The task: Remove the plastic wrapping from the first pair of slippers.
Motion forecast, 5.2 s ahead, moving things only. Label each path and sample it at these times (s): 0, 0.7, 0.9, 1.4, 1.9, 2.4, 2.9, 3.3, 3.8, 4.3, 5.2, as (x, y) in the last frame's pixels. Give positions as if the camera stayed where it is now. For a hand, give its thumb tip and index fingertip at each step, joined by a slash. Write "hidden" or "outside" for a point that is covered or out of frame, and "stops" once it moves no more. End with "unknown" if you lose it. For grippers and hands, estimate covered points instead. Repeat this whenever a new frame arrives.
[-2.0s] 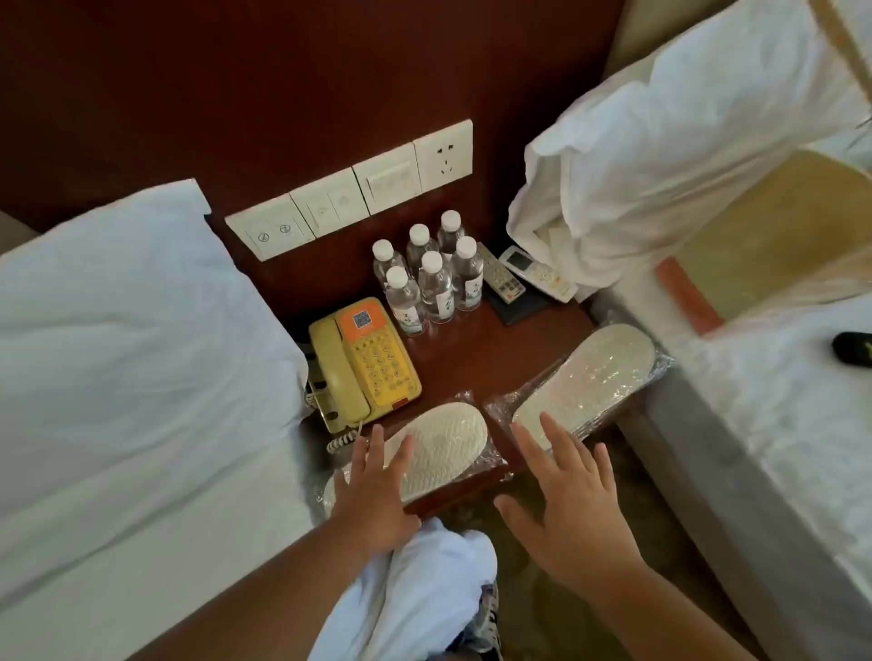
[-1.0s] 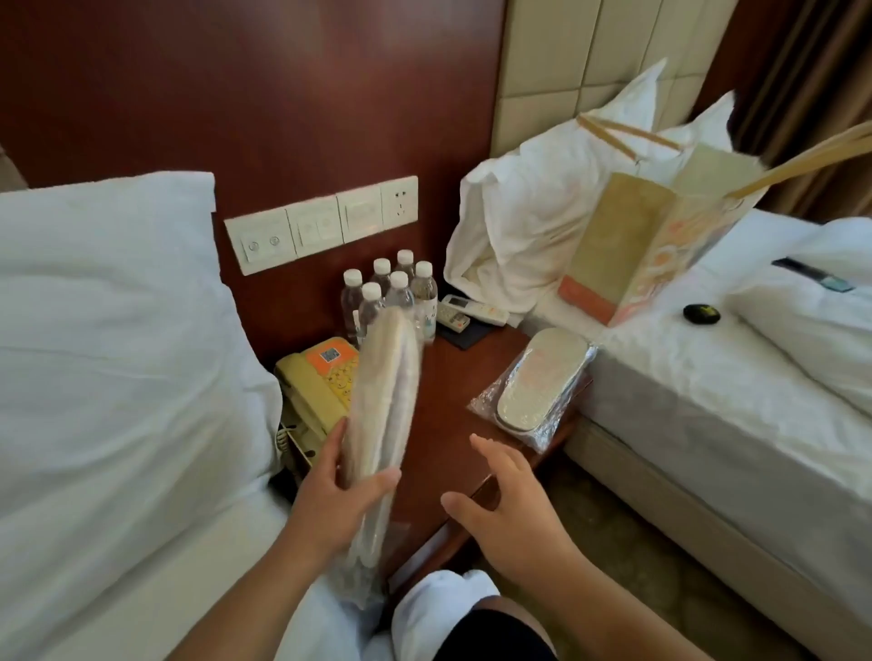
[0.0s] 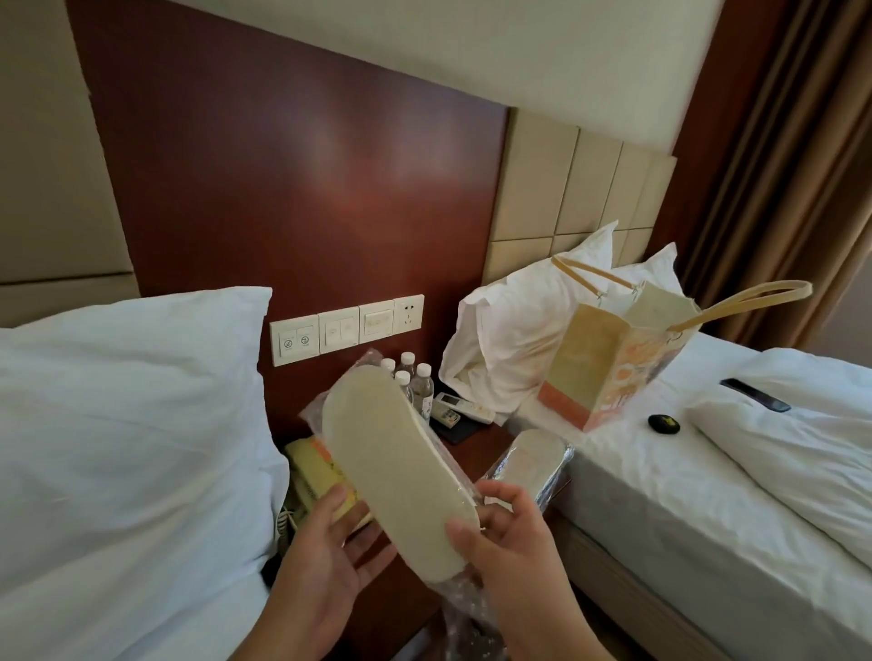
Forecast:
pair of plain white slippers: (401, 470) (368, 493) (381, 492) (406, 508) (413, 537) (413, 527) (429, 531) (453, 537) (495, 536) (537, 492) (407, 482)
clear plastic slipper wrapper: (406, 484) (377, 492) (386, 491) (376, 490) (357, 485) (340, 458) (320, 444) (346, 436) (387, 434) (405, 540) (432, 624)
left hand: (350, 482)/(360, 475) (340, 464)/(401, 482) (348, 465)/(410, 485) (308, 449)/(354, 448) (284, 454)/(319, 452) (325, 501)/(352, 490) (341, 481)/(352, 481) (370, 470)/(370, 475) (410, 467)/(409, 480) (402, 527)/(396, 531) (348, 541)/(342, 545)
right hand: (447, 534)/(471, 496) (410, 562)/(419, 535) (398, 582)/(403, 531) (466, 574)/(439, 516) (464, 588)/(467, 556) (452, 582)/(458, 547) (465, 589)/(468, 554) (478, 591)/(476, 554) (522, 591)/(514, 559) (571, 554)/(554, 533) (423, 527)/(430, 524)

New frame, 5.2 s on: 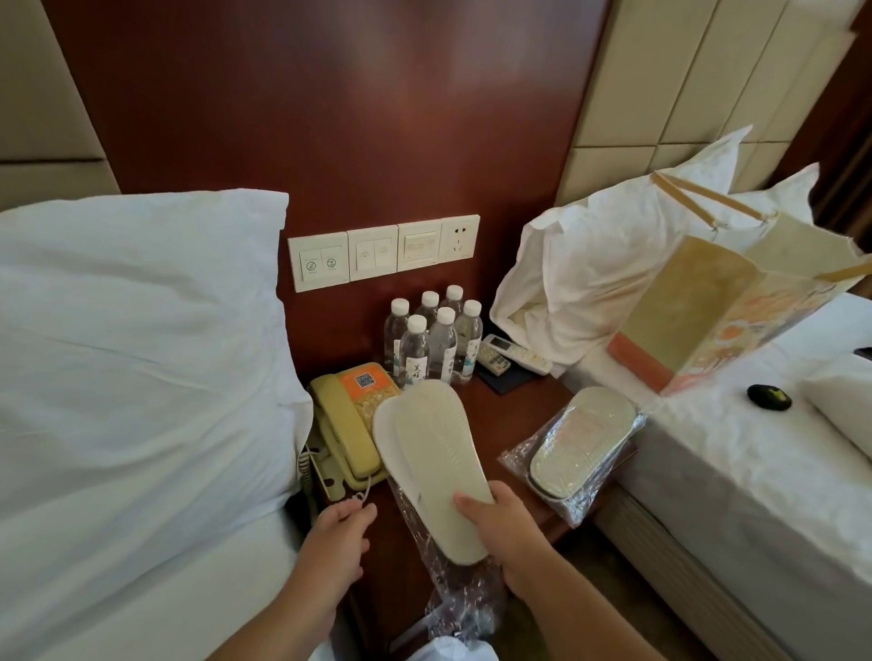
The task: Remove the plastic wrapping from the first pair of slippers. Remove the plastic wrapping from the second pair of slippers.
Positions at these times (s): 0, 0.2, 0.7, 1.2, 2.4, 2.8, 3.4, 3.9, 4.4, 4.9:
pair of plain white slippers: (433, 466) (435, 457) outside stops
white slipper with black trim: (582, 440) (582, 440) (582, 440) (601, 436) hidden hidden hidden hidden hidden hidden
white slipper with black trim: hidden hidden hidden hidden (472, 404) (436, 490) (395, 488) (398, 499) hidden hidden
clear plastic slipper wrapper: (575, 451) (575, 451) (575, 451) (579, 448) (524, 393) (465, 451) (468, 480) (460, 476) (458, 500) (471, 495)
left hand: (367, 500)/(362, 501) (376, 493)/(374, 493) (403, 492)/(404, 487) (401, 495)/(405, 495) (591, 446)/(603, 469) (531, 457)/(534, 460) (501, 474)/(495, 452) (511, 521)/(498, 479) (532, 559)/(525, 513) (417, 457)/(435, 437)
right hand: (456, 496)/(465, 491) (451, 499)/(477, 464) (484, 474)/(505, 451) (559, 501)/(584, 514) (574, 588)/(582, 600) (612, 573)/(608, 577) (689, 579)/(627, 536) (679, 520)/(655, 466) (619, 609)/(609, 475) (629, 621)/(625, 500)

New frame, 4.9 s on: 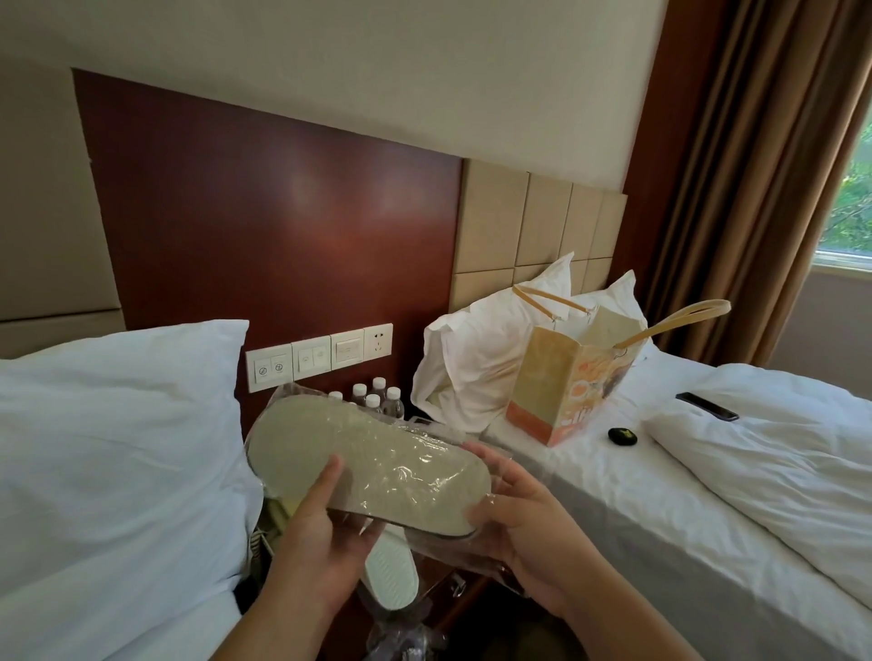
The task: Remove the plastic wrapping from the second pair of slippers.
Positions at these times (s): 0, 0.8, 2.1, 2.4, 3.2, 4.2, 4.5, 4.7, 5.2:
white slipper with black trim: (368, 463) (407, 490) (446, 516) (447, 531) (582, 548) (578, 496) (555, 497) (538, 484) (512, 479)
white slipper with black trim: hidden (404, 544) (438, 568) (443, 580) (573, 597) (557, 514) (536, 515) (518, 503) (480, 486)
clear plastic slipper wrapper: (379, 473) (379, 503) (338, 474) (335, 479) (407, 439) (482, 479) (472, 474) stops
left hand: (349, 458)/(360, 457) (366, 457)/(365, 459) (372, 464)/(376, 469) (419, 505)/(407, 500) (427, 488)/(393, 476) (460, 529)/(422, 491) (465, 502)/(419, 461) (482, 480)/(477, 477) (500, 515)/(489, 477)
right hand: (463, 523)/(455, 460) (462, 538)/(458, 487) (482, 530)/(479, 498) (481, 542)/(476, 513) (625, 565)/(605, 535) (604, 512)/(594, 505) (577, 512)/(569, 506) (560, 499)/(553, 494) (518, 509)/(537, 479)

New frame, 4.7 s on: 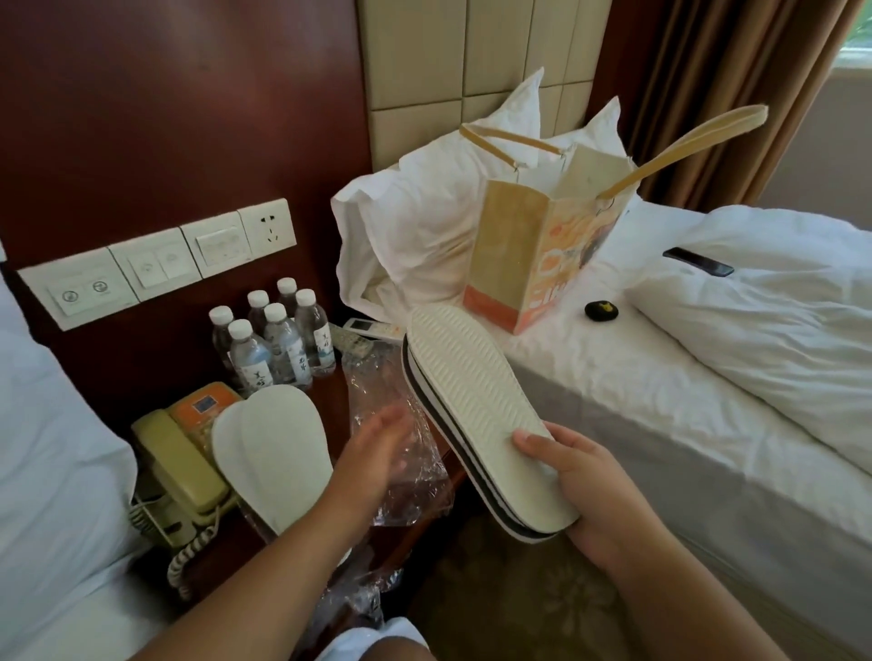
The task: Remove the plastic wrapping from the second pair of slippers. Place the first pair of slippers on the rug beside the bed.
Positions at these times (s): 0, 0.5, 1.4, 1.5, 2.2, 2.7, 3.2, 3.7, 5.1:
white slipper with black trim: (488, 416) (440, 430) (462, 476) (473, 480) (436, 482) (393, 503) (390, 537) (371, 525) (497, 426)
white slipper with black trim: (461, 447) (392, 445) (332, 481) (327, 490) (299, 492) (275, 533) (247, 577) (262, 512) (330, 420)
left hand: (412, 414)/(410, 404) (425, 485)/(410, 423) (304, 544)/(294, 470) (294, 550)/(291, 478) (287, 489)/(349, 475) (260, 558)/(255, 593) (242, 521)/(286, 490) (244, 506)/(305, 477) (390, 531)/(324, 430)
right hand: (519, 438)/(511, 425) (450, 479)/(482, 422) (464, 534)/(445, 479) (461, 544)/(463, 472) (481, 462)/(455, 430) (318, 541)/(326, 503) (405, 498)/(321, 575) (350, 551)/(263, 494) (486, 507)/(476, 502)

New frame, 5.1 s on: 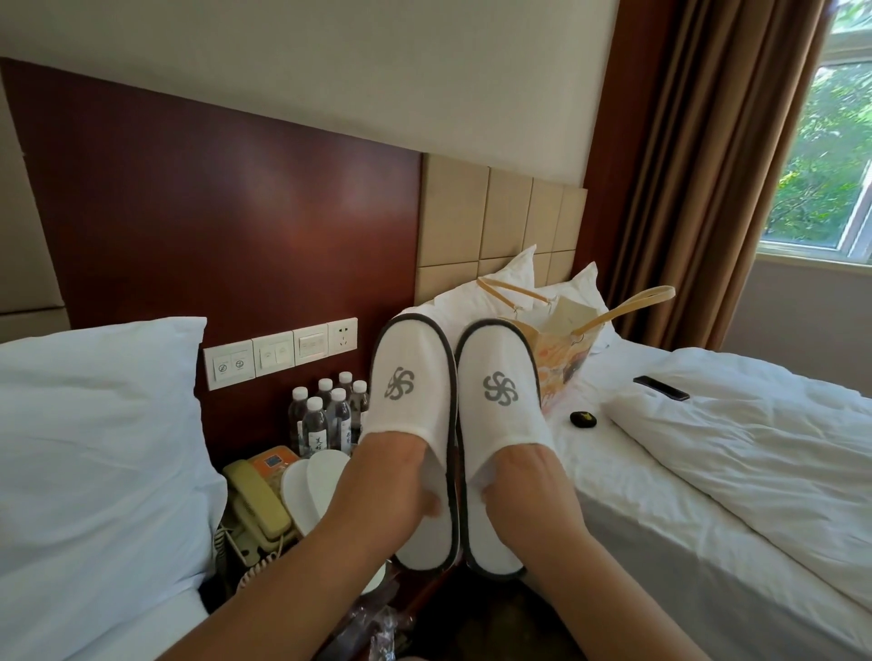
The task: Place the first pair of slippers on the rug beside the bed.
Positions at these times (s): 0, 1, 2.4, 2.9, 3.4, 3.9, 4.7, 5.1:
white slipper with black trim: (501, 439) (550, 433) (495, 503) (498, 513) (488, 527) (497, 544) (599, 540) (686, 572)
white slipper with black trim: (413, 436) (461, 449) (485, 395) (484, 407) (493, 403) (502, 421) (506, 441) (557, 461)
left hand: (442, 499)/(407, 444) (492, 500)/(503, 442) (366, 414)/(395, 428) (366, 429)/(392, 440) (346, 410)/(376, 433) (363, 426)/(388, 450) (488, 508)/(499, 441) (545, 468)/(551, 451)
right hand: (495, 480)/(489, 481) (497, 454)/(514, 417) (501, 447)/(482, 434) (490, 453)/(478, 451) (464, 447)/(478, 471) (465, 468)/(485, 490) (561, 493)/(556, 494) (615, 491)/(589, 492)

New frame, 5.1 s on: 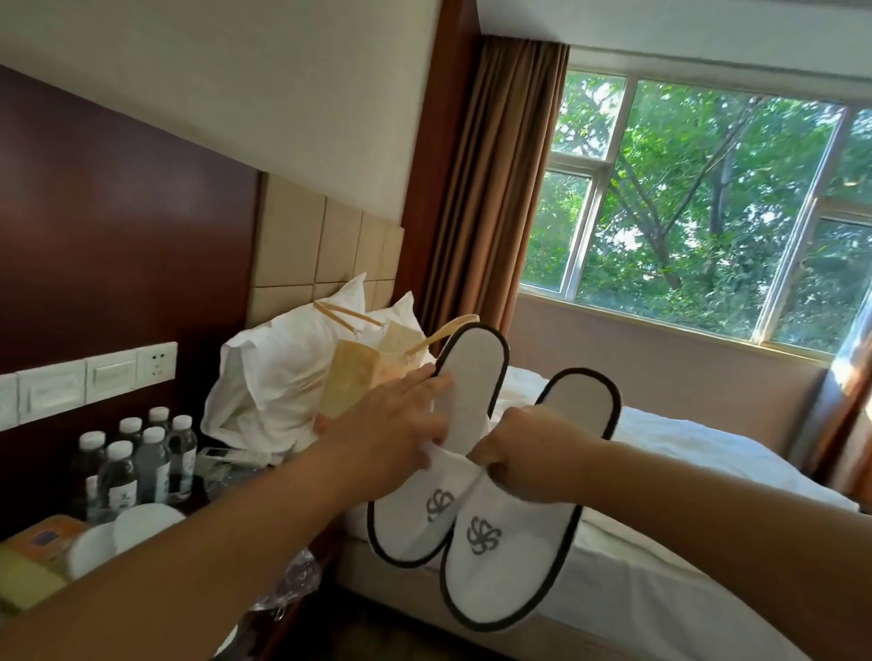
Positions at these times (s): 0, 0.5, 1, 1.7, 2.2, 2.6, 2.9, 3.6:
white slipper with black trim: (529, 502) (640, 504) (741, 608) (677, 660) outside outside outside outside
white slipper with black trim: (441, 447) (543, 462) (660, 575) (611, 619) outside outside outside outside
left hand: (433, 455)/(437, 440) (564, 536)/(558, 449) (674, 621)/(655, 566) (624, 656)/(628, 621) outside outside outside outside
right hand: (484, 459)/(464, 467) (582, 508)/(599, 500) (704, 596)/(703, 589) outside/(624, 607) outside/(568, 643) outside outside outside

